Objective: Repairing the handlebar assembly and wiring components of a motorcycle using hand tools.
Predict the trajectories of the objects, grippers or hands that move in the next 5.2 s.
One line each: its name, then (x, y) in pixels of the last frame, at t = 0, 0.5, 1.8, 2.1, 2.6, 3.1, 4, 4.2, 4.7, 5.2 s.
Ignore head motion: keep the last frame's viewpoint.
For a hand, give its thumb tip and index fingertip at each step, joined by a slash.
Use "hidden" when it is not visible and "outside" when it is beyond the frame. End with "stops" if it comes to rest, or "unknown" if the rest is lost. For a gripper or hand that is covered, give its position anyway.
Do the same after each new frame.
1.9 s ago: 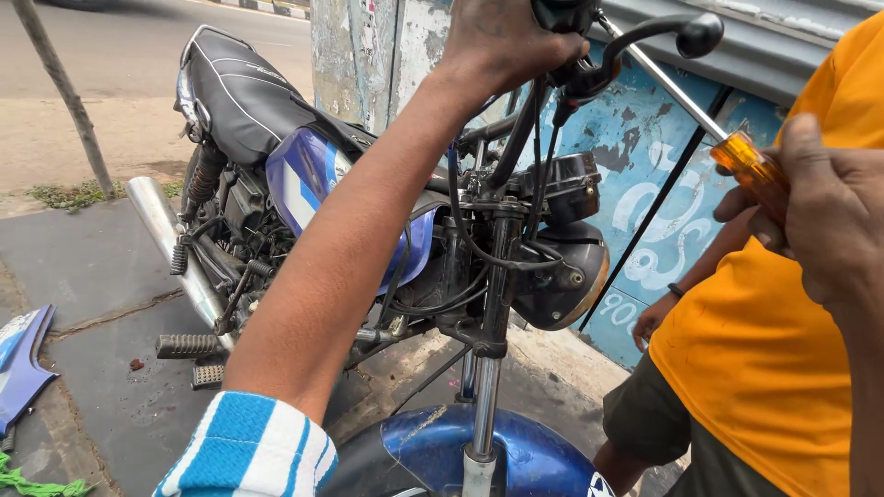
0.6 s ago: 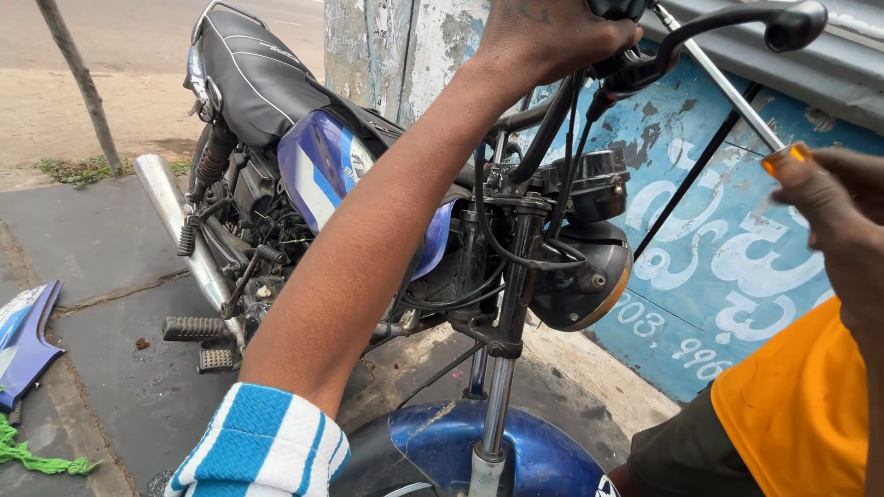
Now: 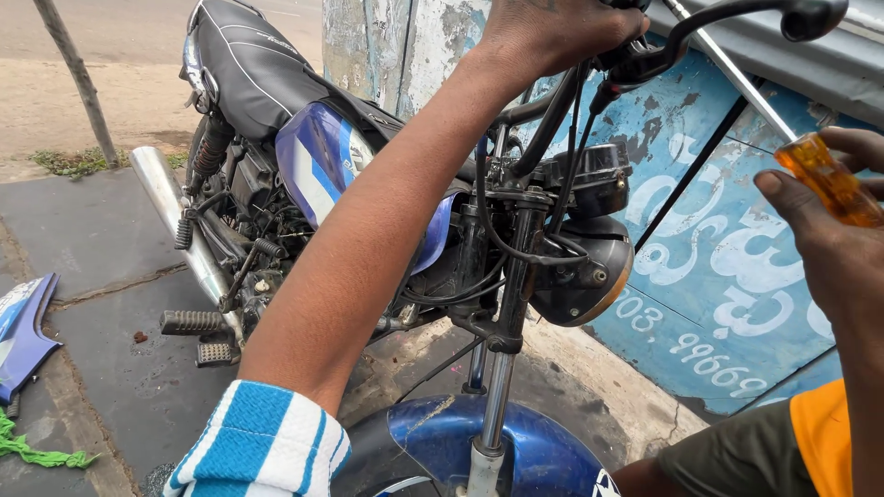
orange-handled screwdriver: (779, 128) (762, 132) (759, 108) outside (697, 79) (679, 95) (759, 177) (701, 154) (674, 98) (657, 83)
small metal screw: hidden hidden hidden hidden hidden hidden (683, 114) (632, 80) hidden hidden
left hand: (635, 24)/(611, 27) (630, 25)/(606, 29) (638, 29)/outside (635, 27)/outside (633, 22)/(607, 21) (626, 24)/(609, 30) (671, 21)/(627, 10) (665, 16)/(629, 15) (644, 21)/(631, 4) (619, 24)/(597, 22)
right hand: (795, 177)/(801, 173) (759, 192)/(801, 161) (737, 40)/(732, 45) outside/(671, 15) outside/(662, 3) outside/(662, 18) (681, 135)/(688, 128) (626, 105)/(638, 98) (600, 60)/(613, 46) (594, 49)/(611, 34)

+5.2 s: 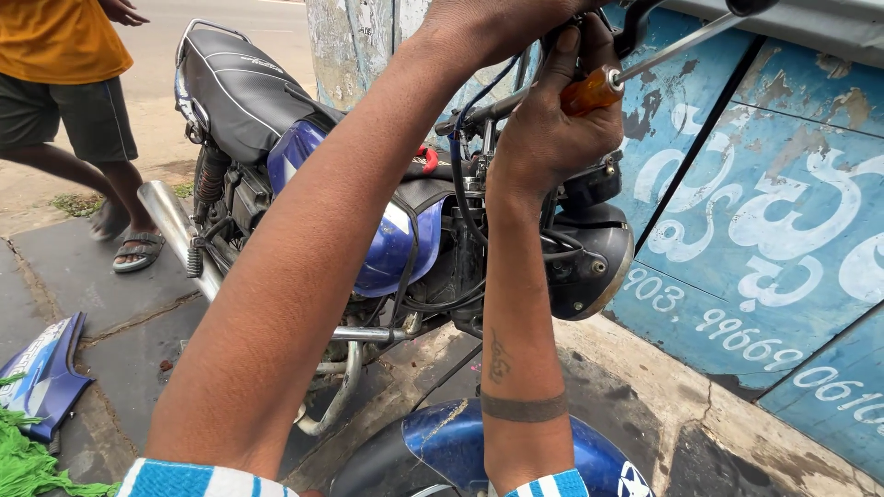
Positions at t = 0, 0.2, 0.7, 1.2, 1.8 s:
orange-handled screwdriver: (638, 69) (641, 67) (652, 73) (659, 81) (642, 69)
left hand: (592, 6)/(569, 6) (588, 8)/(586, 1) (624, 8)/outside (604, 13)/(592, 2) (595, 4)/(570, 7)

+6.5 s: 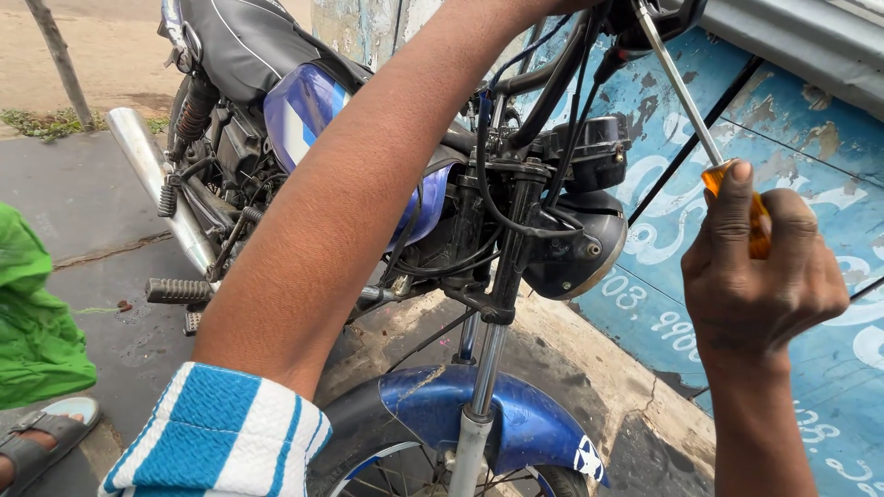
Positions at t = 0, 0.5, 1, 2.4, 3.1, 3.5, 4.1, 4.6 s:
orange-handled screwdriver: (707, 144) (740, 131) (747, 129) (726, 143) (722, 149) (721, 154) (736, 143) (743, 134)
right hand: (709, 186)/(739, 153) (760, 206)/(786, 168) (788, 169)/(789, 154) (721, 200)/(790, 181) (726, 194)/(797, 166) (739, 195)/(738, 200) (749, 201)/(800, 199) (751, 174)/(796, 170)

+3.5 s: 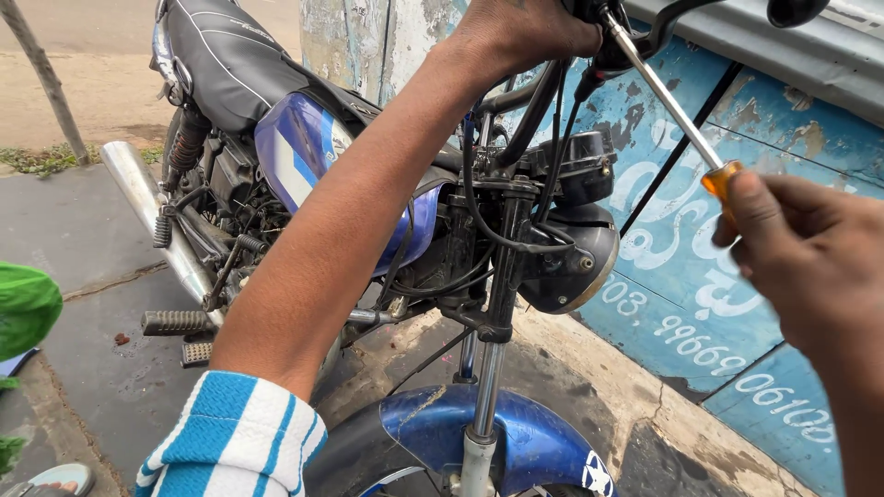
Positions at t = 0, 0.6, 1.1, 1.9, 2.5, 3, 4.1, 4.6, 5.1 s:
orange-handled screwdriver: (704, 152) (717, 142) (723, 133) (713, 153) (718, 154) (716, 159) (732, 159) (747, 252) (551, 479)
left hand: (596, 33)/(577, 33) (582, 16)/(573, 30) (585, 16)/(570, 26) (576, 64)/(565, 33) (597, 55)/(570, 31) (598, 55)/(578, 37) (612, 61)/(586, 42) (508, 112)/(477, 73) (506, 450)/(520, 430)
right hand: (724, 192)/(725, 196) (734, 198)/(783, 193) (734, 171)/(777, 165) (733, 190)/(786, 174) (742, 189)/(794, 162) (733, 203)/(785, 180) (740, 217)/(787, 175) (777, 307)/(754, 288) (516, 495)/(527, 463)

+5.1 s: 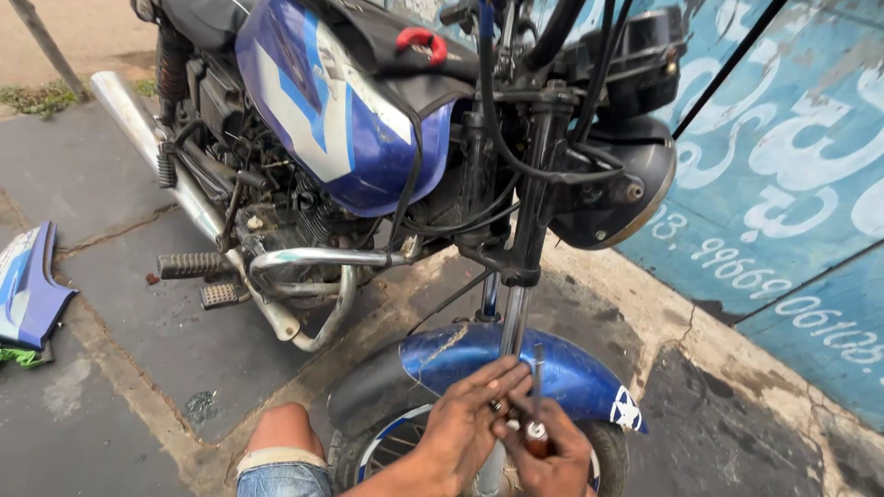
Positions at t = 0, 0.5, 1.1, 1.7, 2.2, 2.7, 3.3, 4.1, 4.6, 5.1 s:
orange-handled screwdriver: (536, 414) (603, 442) outside outside outside outside outside outside outside outside
left hand: (488, 387)/(506, 367) (555, 362)/(563, 364) outside outside outside outside outside outside outside outside
right hand: (500, 429)/(511, 399) (551, 426)/(560, 401) outside outside outside outside outside outside outside outside

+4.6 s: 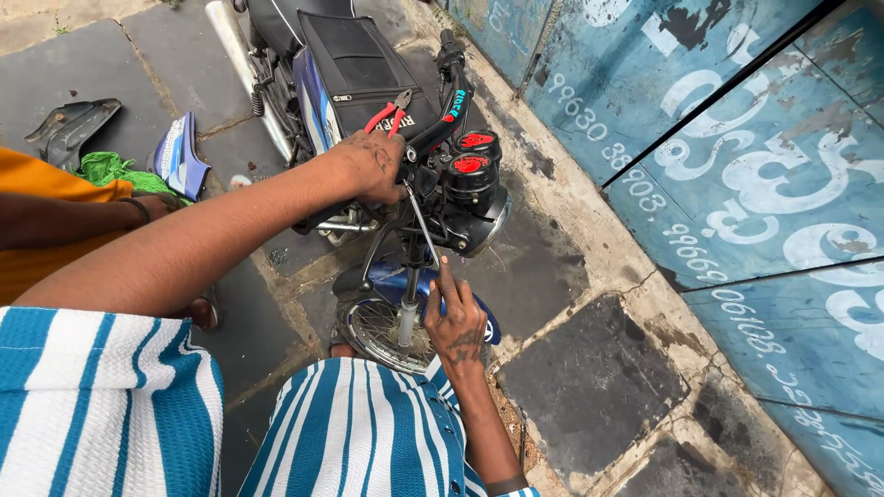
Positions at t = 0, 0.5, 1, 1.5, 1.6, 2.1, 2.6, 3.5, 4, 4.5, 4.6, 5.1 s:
left hand: (403, 194)/(390, 150) (388, 200)/(388, 153) (378, 203)/(380, 123) (404, 205)/(370, 151) (393, 209)/(368, 156) (316, 194)/(303, 160) (386, 217)/(363, 135) (388, 203)/(362, 190) (388, 195)/(358, 155) (382, 196)/(357, 166) (384, 204)/(359, 168) (381, 209)/(359, 189)
right hand: (435, 284)/(445, 256) (445, 283)/(457, 269) (433, 290)/(452, 279) (450, 278)/(464, 263) (449, 285)/(444, 285) (450, 269)/(438, 284) (444, 289)/(461, 276) (444, 283)/(451, 276) (439, 290)/(424, 293) (435, 294)/(440, 287) stops

